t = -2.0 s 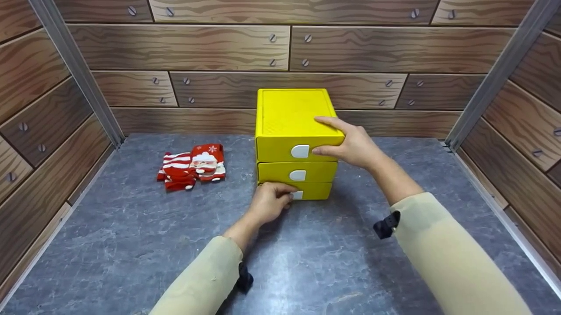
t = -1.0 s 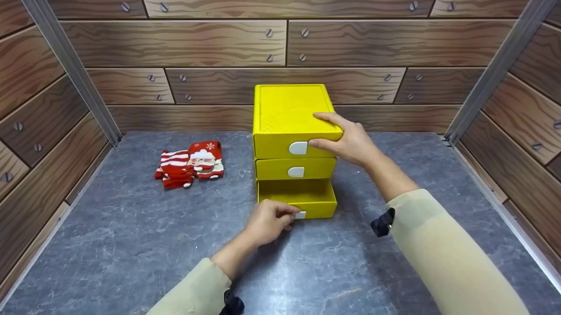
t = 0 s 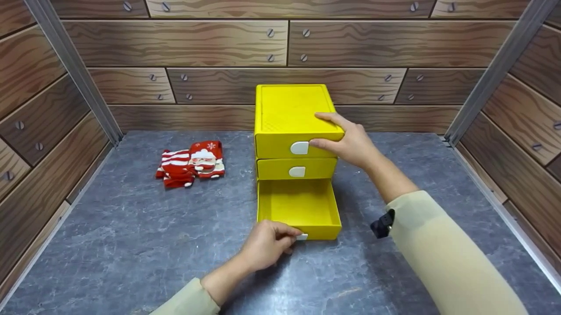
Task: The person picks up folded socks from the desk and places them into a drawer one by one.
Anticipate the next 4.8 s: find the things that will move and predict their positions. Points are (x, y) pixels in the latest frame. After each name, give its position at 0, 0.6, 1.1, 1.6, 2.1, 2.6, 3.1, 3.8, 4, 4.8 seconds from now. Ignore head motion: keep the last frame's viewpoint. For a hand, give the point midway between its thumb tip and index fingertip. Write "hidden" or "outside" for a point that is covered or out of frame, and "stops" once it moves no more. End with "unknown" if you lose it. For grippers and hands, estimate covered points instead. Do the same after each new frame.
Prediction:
red and white striped socks: (176, 169) (176, 169) (176, 169) (176, 169) (176, 169) (176, 169) (179, 169) (176, 175) (173, 179) (185, 177)
left hand: (305, 238) (306, 243) (307, 245) (259, 216) (188, 151) (186, 156) (186, 167) (186, 172) (183, 174) (195, 172)

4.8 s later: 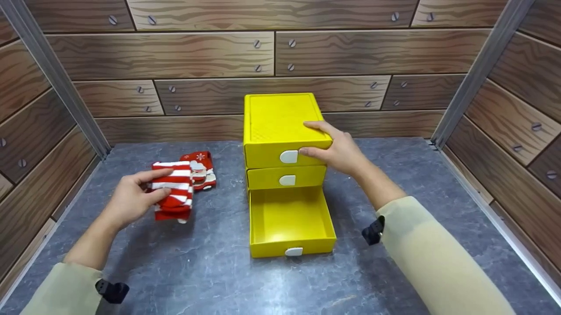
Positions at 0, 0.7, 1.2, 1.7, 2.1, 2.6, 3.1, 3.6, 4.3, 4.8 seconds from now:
red and white striped socks: (173, 190) (232, 195) (267, 207) (297, 211) (309, 215) stops
left hand: (184, 183) (241, 189) (275, 201) (305, 206) (317, 210) (313, 218) (316, 218) (312, 216) (254, 191) (195, 157)

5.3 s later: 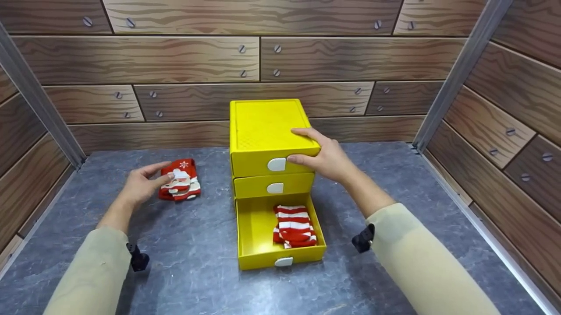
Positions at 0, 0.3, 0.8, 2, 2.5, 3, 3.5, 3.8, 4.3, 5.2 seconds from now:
red Santa socks: (180, 179) (180, 179) (181, 181) (185, 199) (185, 201) (187, 199) (188, 199) (193, 195) (209, 210) (254, 225)
left hand: (184, 173) (189, 179) (189, 184) (198, 202) (197, 202) (201, 202) (201, 198) (206, 194) (222, 207) (265, 219)

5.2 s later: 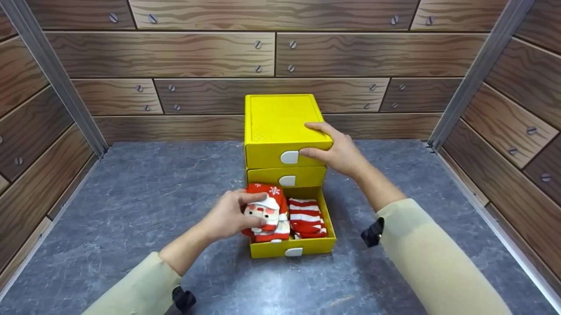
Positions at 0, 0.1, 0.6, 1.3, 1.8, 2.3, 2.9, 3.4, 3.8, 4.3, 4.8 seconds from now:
yellow drawer with white handle: (292, 223) (292, 223) (292, 223) (292, 223) (292, 223) (292, 223) (292, 223) (291, 221) (290, 216) (289, 211) (287, 204)
left hand: (276, 210) (278, 211) (283, 215) (281, 219) (278, 215) (284, 222) (304, 264) (304, 258) (301, 242) (298, 228) (297, 216)

